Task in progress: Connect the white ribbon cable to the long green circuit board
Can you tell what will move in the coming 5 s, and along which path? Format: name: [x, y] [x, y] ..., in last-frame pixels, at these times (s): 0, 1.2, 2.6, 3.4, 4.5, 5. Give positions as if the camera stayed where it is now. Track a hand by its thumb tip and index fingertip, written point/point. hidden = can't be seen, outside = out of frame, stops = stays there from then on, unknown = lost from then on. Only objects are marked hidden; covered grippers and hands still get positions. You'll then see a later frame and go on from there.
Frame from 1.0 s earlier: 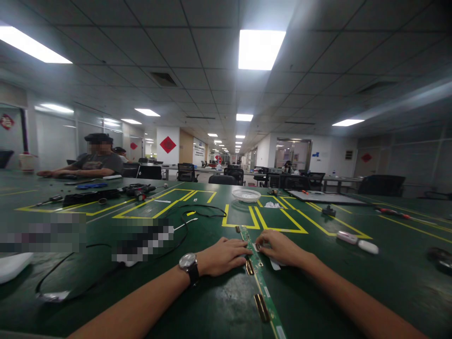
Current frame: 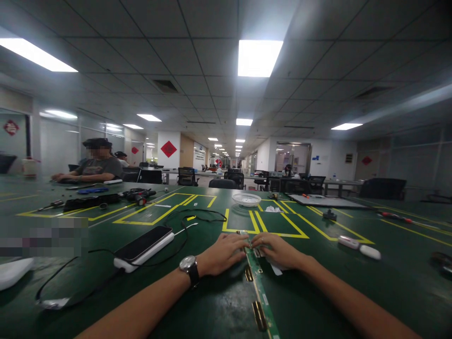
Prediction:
long green circuit board: [256, 273] [256, 245] [259, 266] [255, 271] stops
white ribbon cable: [278, 271] [299, 279] [299, 279] [296, 276] [278, 270] [282, 269]
left hand: [245, 256]/[253, 250] [239, 246]/[242, 246] [244, 261]/[252, 255] [249, 264]/[256, 257] [250, 267]/[256, 263] [250, 266]/[257, 261]
right hand: [261, 250]/[251, 252] [265, 248]/[270, 242] [275, 249]/[275, 244] [277, 255]/[274, 253] [262, 252]/[262, 254] [261, 248]/[259, 251]

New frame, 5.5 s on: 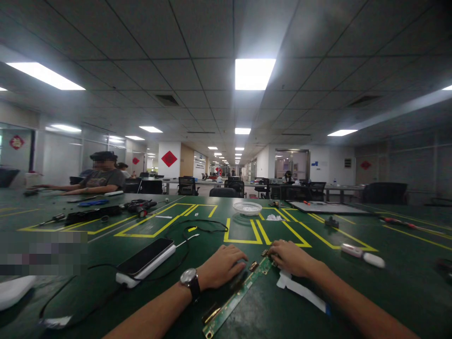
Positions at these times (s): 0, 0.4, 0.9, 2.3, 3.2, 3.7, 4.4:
long green circuit board: [247, 284] [248, 283] [248, 283] [250, 275] [255, 261] [255, 263] [249, 267]
left hand: [245, 265]/[248, 263] [246, 272]/[252, 269] [246, 276]/[252, 271] [244, 293]/[259, 270] [244, 271]/[249, 262] [245, 270]/[249, 262] [242, 264]/[246, 256]
right hand: [273, 256]/[266, 256] [270, 266]/[266, 255] [265, 269]/[262, 260] [267, 267]/[263, 260] [265, 253]/[268, 254] [269, 252]/[269, 257] [260, 260]/[260, 256]

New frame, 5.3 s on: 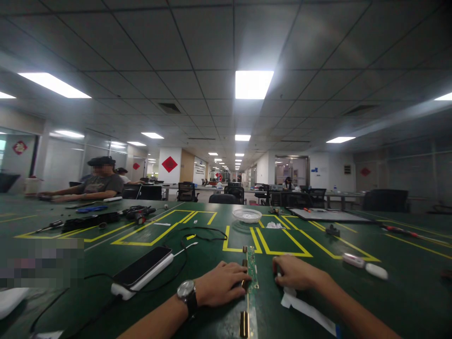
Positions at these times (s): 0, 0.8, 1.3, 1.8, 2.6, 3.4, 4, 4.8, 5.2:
long green circuit board: [252, 288] [253, 290] [253, 290] [253, 291] [252, 297] [251, 298] [249, 297] [260, 254] [260, 259]
white ribbon cable: [305, 308] [302, 304] [294, 299] [293, 300] [290, 299] [277, 297] [284, 293] [285, 289] [285, 289]
left hand: [246, 294]/[256, 281] [251, 307]/[257, 279] [255, 306]/[257, 268] [254, 301]/[254, 274] [251, 288]/[251, 277] [250, 288]/[252, 277] [247, 274]/[251, 263] [239, 264]/[242, 259] [241, 269]/[244, 262]
right hand: [281, 283]/[276, 275] [281, 283]/[274, 277] [268, 280]/[266, 277] [267, 280]/[265, 276] [265, 280]/[262, 278] [259, 277]/[257, 278] [258, 265]/[251, 268] [274, 257]/[286, 262] [272, 265]/[281, 260]

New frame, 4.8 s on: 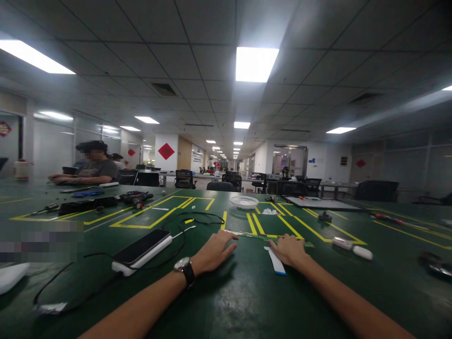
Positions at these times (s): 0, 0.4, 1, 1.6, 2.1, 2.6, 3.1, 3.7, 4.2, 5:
long green circuit board: [256, 236] [256, 240] [254, 239] [249, 275] [250, 277] [250, 277] [249, 278] [248, 276] [249, 263] [250, 246]
white ribbon cable: [276, 263] [276, 263] [276, 263] [276, 263] [281, 269] [281, 276] [282, 277] [281, 274] [282, 278] [282, 278]
left hand: [236, 245]/[239, 240] [237, 249]/[241, 243] [236, 246]/[239, 240] [240, 264]/[245, 251] [245, 268]/[249, 255] [245, 268]/[251, 258] [245, 268]/[250, 258] [242, 266]/[250, 258] [235, 243]/[239, 239] [236, 252]/[239, 246]
right hand: [269, 239]/[280, 244] [267, 246]/[275, 242] [266, 239]/[269, 242] [261, 245]/[260, 240] [265, 249]/[269, 249] [260, 258]/[259, 256] [260, 260]/[258, 256] [257, 258]/[255, 256] unknown

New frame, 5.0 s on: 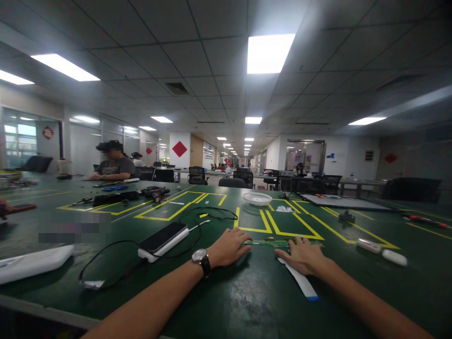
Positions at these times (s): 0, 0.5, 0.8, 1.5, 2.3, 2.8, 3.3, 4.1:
long green circuit board: [265, 243] [250, 270] [258, 274] [259, 274] [258, 275] [259, 272] [250, 264] [265, 243]
white ribbon cable: [299, 279] [299, 279] [299, 279] [301, 277] [294, 276] [292, 273] [304, 278] [304, 278]
left hand: [251, 248]/[254, 242] [251, 248]/[253, 242] [255, 261]/[261, 250] [257, 263]/[261, 252] [257, 262]/[262, 253] [256, 261]/[263, 254] [248, 236]/[252, 233] [249, 240]/[251, 238]
right hand: [275, 247]/[288, 244] [268, 249]/[260, 249] [279, 243]/[282, 241] [275, 256]/[270, 248] [267, 255]/[263, 250] [267, 254]/[268, 256] [277, 243]/[272, 245] [276, 249]/[282, 241]

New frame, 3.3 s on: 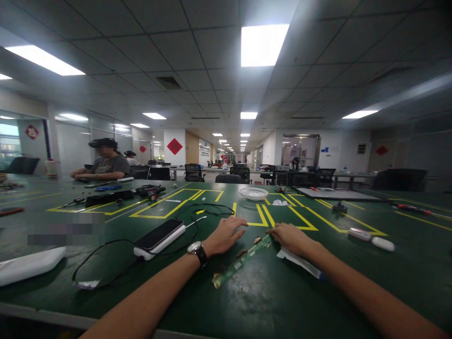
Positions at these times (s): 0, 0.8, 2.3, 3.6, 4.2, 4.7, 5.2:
long green circuit board: [247, 256] [262, 235] [256, 265] [245, 251] [259, 237] [260, 236] [258, 264]
left hand: [244, 229]/[248, 227] [246, 234]/[247, 232] [255, 256]/[260, 248] [247, 237]/[251, 232] [248, 242]/[249, 238] [249, 242]/[250, 238] [251, 249]/[258, 241]
right hand: [273, 235]/[268, 237] [272, 241]/[278, 233] [269, 245]/[265, 238] unknown

